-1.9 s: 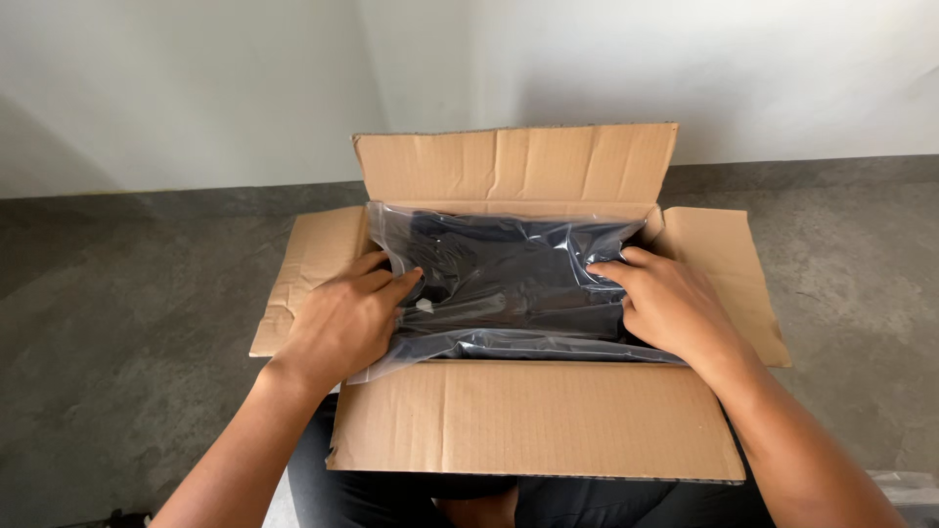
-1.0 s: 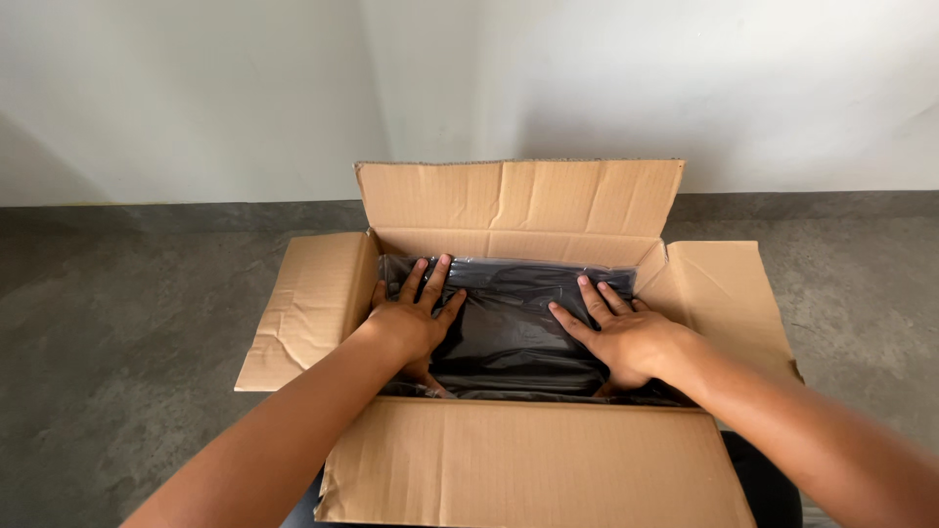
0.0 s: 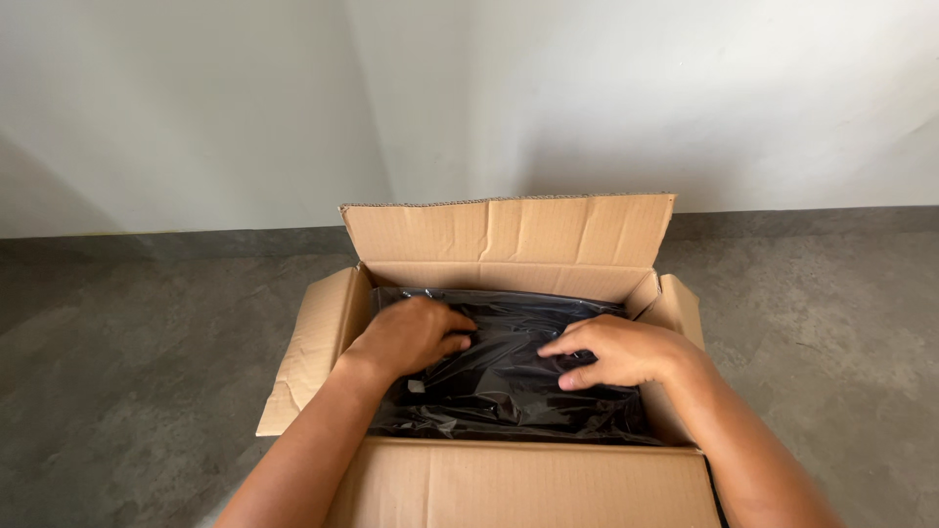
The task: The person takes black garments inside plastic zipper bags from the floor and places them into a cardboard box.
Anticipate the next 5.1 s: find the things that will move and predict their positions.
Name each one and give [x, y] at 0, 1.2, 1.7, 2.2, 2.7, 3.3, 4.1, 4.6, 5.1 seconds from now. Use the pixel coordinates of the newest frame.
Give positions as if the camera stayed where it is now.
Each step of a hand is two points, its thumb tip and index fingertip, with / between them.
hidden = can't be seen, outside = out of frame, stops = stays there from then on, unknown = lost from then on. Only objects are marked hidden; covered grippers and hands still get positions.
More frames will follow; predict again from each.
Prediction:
black garment in clear zipper bag: [509, 370] [468, 302] stops
black garment in clear zipper bag: hidden outside outside outside outside outside outside outside [840, 374]
left hand: [467, 337]/[465, 333] [737, 410]/[751, 387] outside outside outside outside outside outside [672, 289]/[687, 236]
right hand: [562, 385]/[543, 355] [848, 428]/[847, 393] outside outside outside outside outside outside outside

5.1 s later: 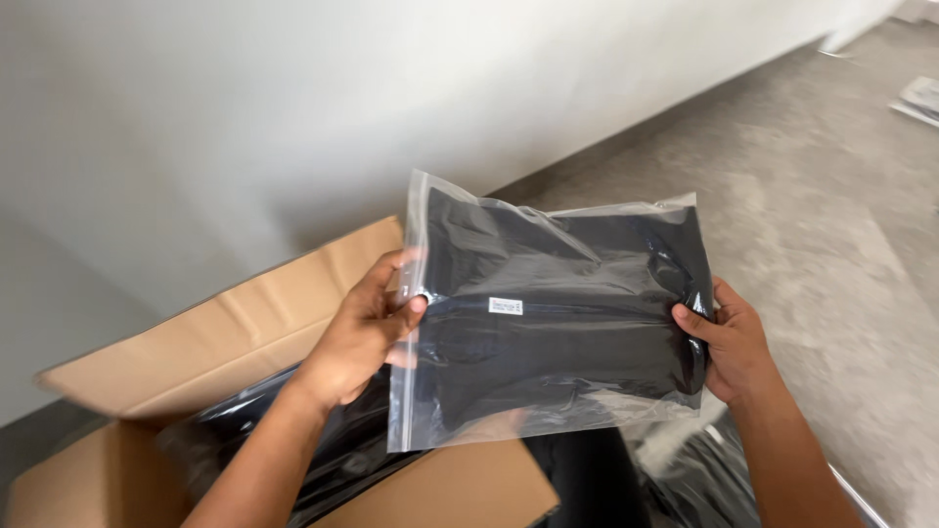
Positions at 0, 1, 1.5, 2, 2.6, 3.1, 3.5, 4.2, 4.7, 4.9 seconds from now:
black garment in clear zipper bag: [550, 315] [500, 365] [360, 408] [366, 406] [369, 410] [373, 422] [382, 420] [383, 416] [382, 409] [378, 406]
left hand: [425, 303]/[425, 252] [335, 383]/[387, 341] [204, 455]/[201, 445] outside outside/[282, 409] outside/[287, 412] [288, 444]/[283, 420] [295, 431]/[313, 417] [276, 440]/[314, 416] [271, 445]/[319, 418]
right hand: [675, 309]/[680, 282] [601, 352]/[591, 288] [422, 386]/[403, 363] [455, 406]/[439, 435] [439, 411]/[361, 374] [439, 374]/[369, 380] [423, 423]/[362, 382] [430, 398]/[367, 432] [402, 401]/[387, 398] [412, 413]/[388, 398]

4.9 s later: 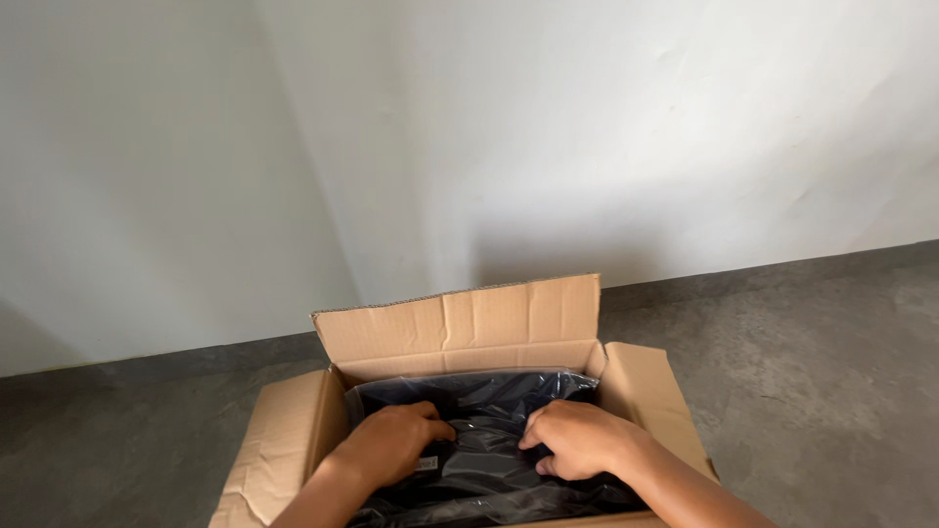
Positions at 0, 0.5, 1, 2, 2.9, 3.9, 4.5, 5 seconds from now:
black garment in clear zipper bag: [487, 452] [451, 398] stops
left hand: [412, 445]/[455, 438] [529, 453]/[567, 434] outside outside outside outside outside outside
right hand: [543, 470]/[521, 445] [602, 454]/[579, 427] outside outside outside outside outside outside

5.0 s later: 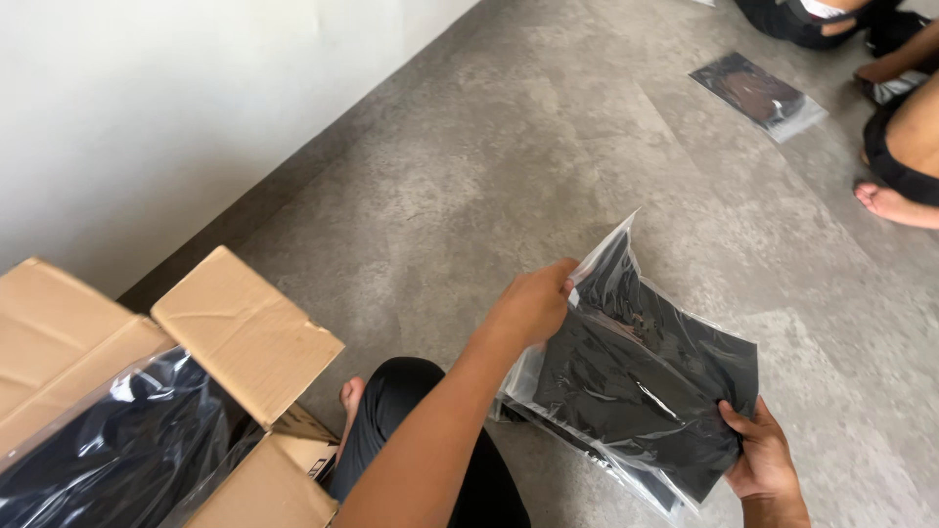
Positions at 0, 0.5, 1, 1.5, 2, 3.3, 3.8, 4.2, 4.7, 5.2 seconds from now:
black garment in clear zipper bag: [643, 381] [472, 332] [188, 409] [129, 472] [145, 485] [168, 479] [175, 482] [193, 471] [212, 459] [212, 454]
left hand: [565, 282]/[575, 267] [303, 312]/[334, 267] outside outside outside outside outside outside outside outside
right hand: [723, 405]/[724, 379] [613, 315]/[603, 279] [274, 303]/[232, 260] [154, 365]/[108, 319] [111, 458]/outside outside outside/[13, 527] [67, 523]/[48, 494] [190, 501]/[129, 451] [168, 480]/[127, 453]

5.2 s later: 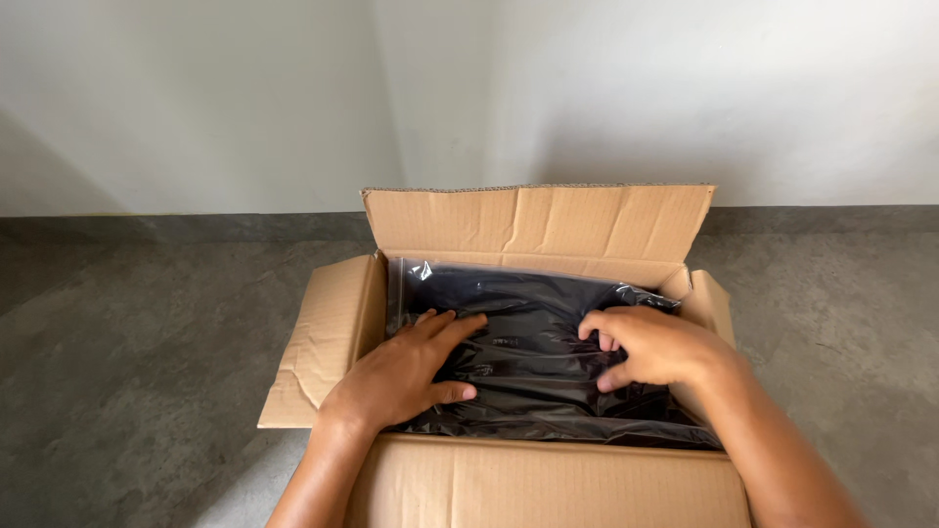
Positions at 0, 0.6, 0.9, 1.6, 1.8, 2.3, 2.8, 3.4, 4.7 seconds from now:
black garment in clear zipper bag: [531, 356] [524, 314] [522, 304] [459, 311] stops
left hand: [474, 395]/[478, 318] [481, 388]/[486, 366] [520, 374]/[525, 360] outside outside outside outside outside outside
right hand: [610, 389]/[592, 341] [592, 420]/[591, 350] [656, 432]/[642, 376] outside outside outside outside outside outside

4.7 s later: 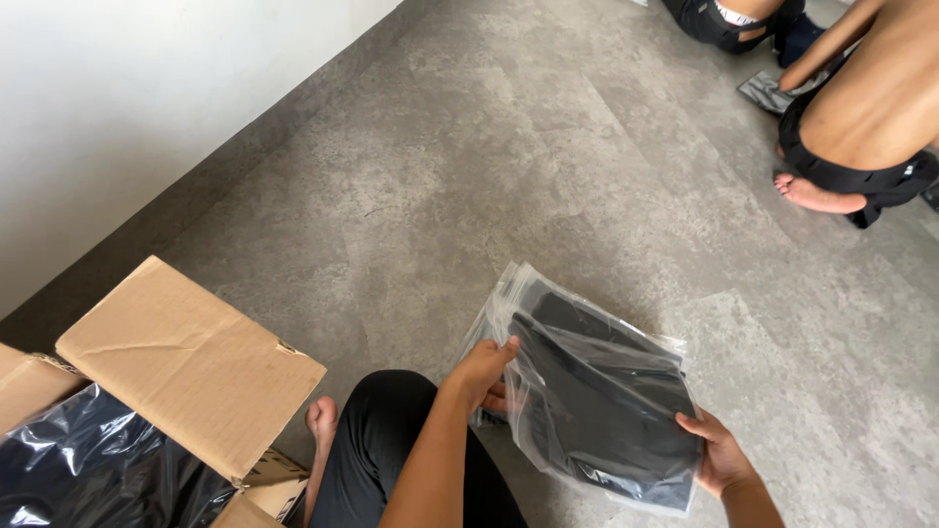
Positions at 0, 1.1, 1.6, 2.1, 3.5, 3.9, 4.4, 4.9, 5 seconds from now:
black garment in clear zipper bag: [605, 411] [613, 417] hidden hidden outside outside outside outside outside
left hand: [517, 336]/[497, 345] [510, 356]/[529, 337] [474, 408]/[487, 361] outside outside outside outside outside outside

